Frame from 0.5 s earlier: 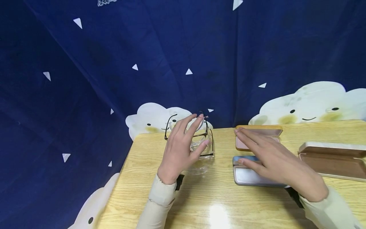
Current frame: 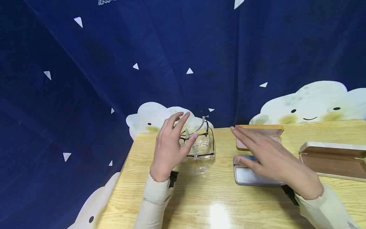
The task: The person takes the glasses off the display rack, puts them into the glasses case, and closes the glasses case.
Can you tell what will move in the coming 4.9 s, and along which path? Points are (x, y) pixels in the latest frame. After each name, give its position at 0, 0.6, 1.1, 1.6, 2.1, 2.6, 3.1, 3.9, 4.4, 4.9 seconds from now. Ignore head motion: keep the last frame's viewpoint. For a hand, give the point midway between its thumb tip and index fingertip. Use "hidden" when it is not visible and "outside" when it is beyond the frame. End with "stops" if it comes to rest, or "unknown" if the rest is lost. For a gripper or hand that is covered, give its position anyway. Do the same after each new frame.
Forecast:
black-framed glasses: (188, 137) (188, 137) (188, 137) (188, 137) (188, 137) (188, 137) (188, 137) (188, 137) (190, 133) (196, 129)
left hand: (195, 124) (178, 122) (169, 125) (169, 131) (170, 132) (170, 132) (173, 132) (174, 135) (175, 128) (179, 123)
right hand: (235, 144) (232, 141) (229, 139) (224, 135) (218, 132) (212, 131) (205, 131) (206, 131) (210, 128) (218, 123)

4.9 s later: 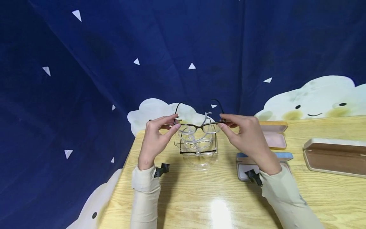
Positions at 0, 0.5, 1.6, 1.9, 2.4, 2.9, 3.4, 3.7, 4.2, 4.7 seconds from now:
black-framed glasses: (199, 127) (211, 123) (226, 126) (226, 126) (229, 128) stops
left hand: (181, 120) (190, 117) (203, 121) (203, 121) (207, 122) stops
right hand: (221, 120) (232, 114) (250, 116) (250, 116) (251, 122) (252, 122) (253, 125) stops

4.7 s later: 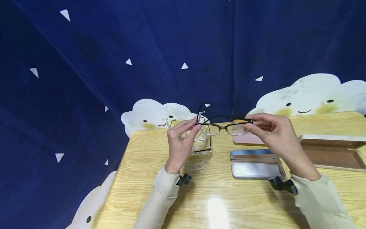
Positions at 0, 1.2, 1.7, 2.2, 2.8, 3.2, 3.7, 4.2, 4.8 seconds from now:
black-framed glasses: (223, 127) (223, 128) (222, 128) (223, 128) (223, 128) (223, 128) (228, 129) (235, 133) (245, 142)
left hand: (201, 122) (201, 122) (201, 122) (201, 122) (202, 123) (203, 124) (206, 127) (213, 131) (224, 141)
right hand: (246, 124) (247, 124) (247, 124) (247, 125) (246, 125) (247, 124) (251, 125) (258, 129) (270, 137)

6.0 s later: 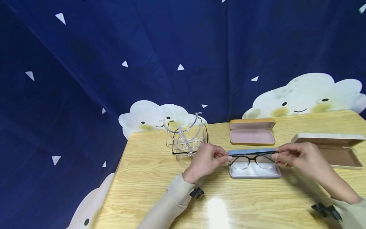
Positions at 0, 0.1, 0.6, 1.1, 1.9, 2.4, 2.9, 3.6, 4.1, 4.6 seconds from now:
right hand: (275, 155) (276, 157) (276, 162) (276, 162) (276, 164) (276, 164) (278, 164) (280, 156) (277, 157) (280, 159)

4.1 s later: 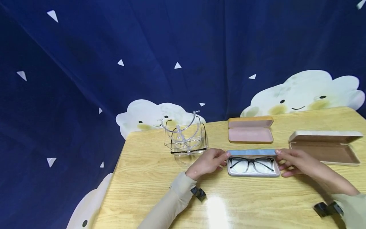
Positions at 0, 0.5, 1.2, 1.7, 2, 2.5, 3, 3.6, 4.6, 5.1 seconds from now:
blue glasses case: (253, 163) (253, 164) (254, 164) (254, 164) (254, 162) (254, 162) (252, 162) (244, 163) stops
left hand: (231, 155) (232, 159) (232, 162) (231, 162) (232, 163) (231, 163) (231, 159) (224, 156) (182, 150) (169, 143)
right hand: (275, 155) (278, 157) (278, 160) (278, 160) (278, 161) (276, 162) (276, 161) (261, 152) (218, 142) (206, 137)

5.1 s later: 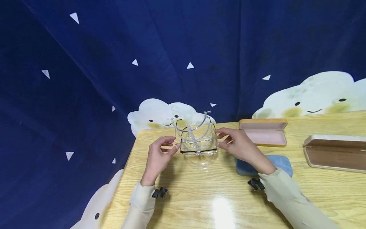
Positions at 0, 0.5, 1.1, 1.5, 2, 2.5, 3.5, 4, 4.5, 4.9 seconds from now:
thin metal-framed glasses: (194, 142) (194, 142) (195, 141) (194, 141) (196, 141) (198, 140) (203, 141) (214, 150) (219, 155) (221, 160)
left hand: (179, 143) (180, 142) (182, 144) (181, 144) (183, 145) (184, 146) (187, 150) (194, 157) (199, 158) (201, 163)
right hand: (217, 138) (212, 139) (210, 141) (210, 140) (213, 138) (216, 136) (223, 135) (233, 143) (239, 152) (243, 155)

